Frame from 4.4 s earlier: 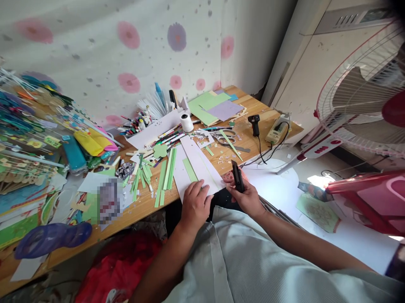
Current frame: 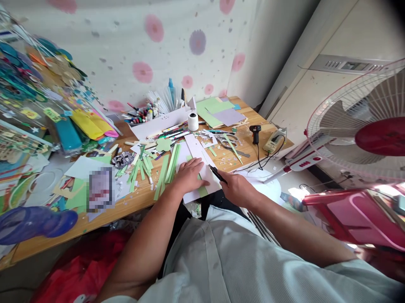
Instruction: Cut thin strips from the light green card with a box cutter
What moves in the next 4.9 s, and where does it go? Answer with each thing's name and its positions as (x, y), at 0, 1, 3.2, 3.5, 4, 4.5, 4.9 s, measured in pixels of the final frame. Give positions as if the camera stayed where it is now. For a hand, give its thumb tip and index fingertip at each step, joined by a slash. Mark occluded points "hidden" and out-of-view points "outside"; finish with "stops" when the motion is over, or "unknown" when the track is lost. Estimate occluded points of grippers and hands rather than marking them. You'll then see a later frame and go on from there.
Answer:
black box cutter: (218, 175) (218, 177) hidden (228, 179) stops
left hand: (207, 182)/(206, 164) (210, 195)/(208, 176) (211, 194)/(209, 176) stops
right hand: (223, 186)/(216, 174) (222, 183)/(225, 181) unknown

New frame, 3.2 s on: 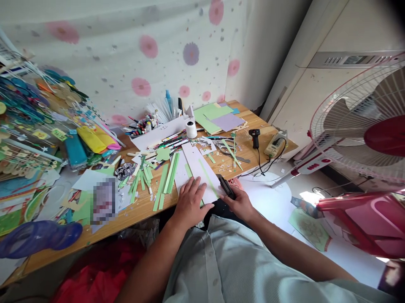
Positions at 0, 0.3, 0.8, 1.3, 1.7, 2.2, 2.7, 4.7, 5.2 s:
black box cutter: hidden (228, 188) (228, 187) (229, 186) (230, 186) (230, 186) (228, 183) hidden (224, 168)

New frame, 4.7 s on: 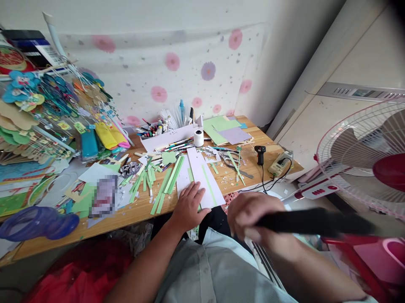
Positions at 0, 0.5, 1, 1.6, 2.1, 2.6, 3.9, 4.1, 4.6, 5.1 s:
black box cutter: hidden (227, 180) (221, 174) (221, 174) (221, 174) (236, 191) stops
left hand: (207, 208)/(206, 190) (207, 208)/(206, 190) (207, 209)/(206, 191) (207, 209)/(206, 191) (207, 209)/(206, 191) (207, 207)/(206, 191) (205, 204)/(206, 191) (200, 198)/(205, 191) (202, 211)/(206, 192) (203, 210)/(206, 191)

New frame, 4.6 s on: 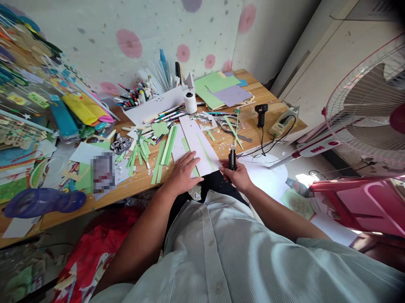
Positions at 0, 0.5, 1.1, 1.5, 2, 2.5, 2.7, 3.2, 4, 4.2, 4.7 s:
black box cutter: (232, 157) (232, 158) (226, 167) (223, 173) (223, 172) (224, 171) (224, 171) (225, 171) (223, 174) (224, 174) (223, 170)
right hand: (219, 167)/(220, 162) (219, 167)/(220, 162) (215, 176)/(213, 166) (215, 177)/(213, 174) (214, 177)/(213, 171) (214, 176)/(212, 169) (214, 176)/(212, 170) (214, 176)/(212, 170) stops

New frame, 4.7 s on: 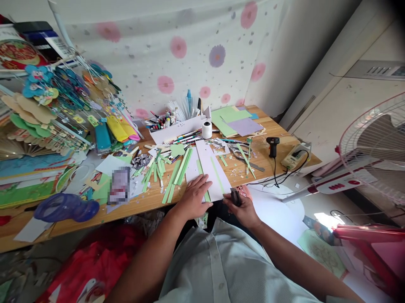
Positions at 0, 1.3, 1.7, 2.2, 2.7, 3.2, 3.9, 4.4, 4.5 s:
black box cutter: (235, 197) (236, 196) (236, 195) (237, 195) (235, 195) (235, 195) (236, 195) (242, 191) (248, 190)
left hand: (209, 204)/(213, 184) (214, 194)/(214, 180) (216, 201)/(215, 179) stops
right hand: (223, 200)/(223, 197) (224, 199)/(224, 197) (224, 199)/(223, 196) (224, 198)/(224, 196) (224, 198)/(223, 197) (223, 198)/(223, 197) (224, 199)/(223, 197) (228, 197)/(228, 193) (233, 195)/(232, 191)

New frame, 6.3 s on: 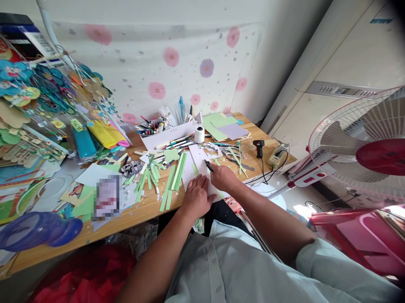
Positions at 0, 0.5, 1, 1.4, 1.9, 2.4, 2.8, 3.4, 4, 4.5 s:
black box cutter: (209, 167) (220, 185) (247, 225) (235, 177) (220, 175) (229, 167) (228, 170) (218, 172) (224, 164) (225, 164)
thin light green card strip: hidden hidden (215, 177) (215, 177) (215, 177) (215, 175) (214, 175) (213, 175) (218, 170) (218, 167)
left hand: (214, 194)/(211, 179) (214, 193)/(212, 180) (214, 193)/(211, 180) (217, 201)/(212, 178) stops
right hand: (212, 173)/(211, 168) (224, 193)/(220, 183) (248, 228)/(236, 214) (234, 187)/(235, 182) (223, 185)/(226, 185) (224, 182)/(227, 179) (223, 184)/(226, 182) (218, 185)/(222, 184) (223, 178)/(226, 176) (224, 176)/(225, 176)

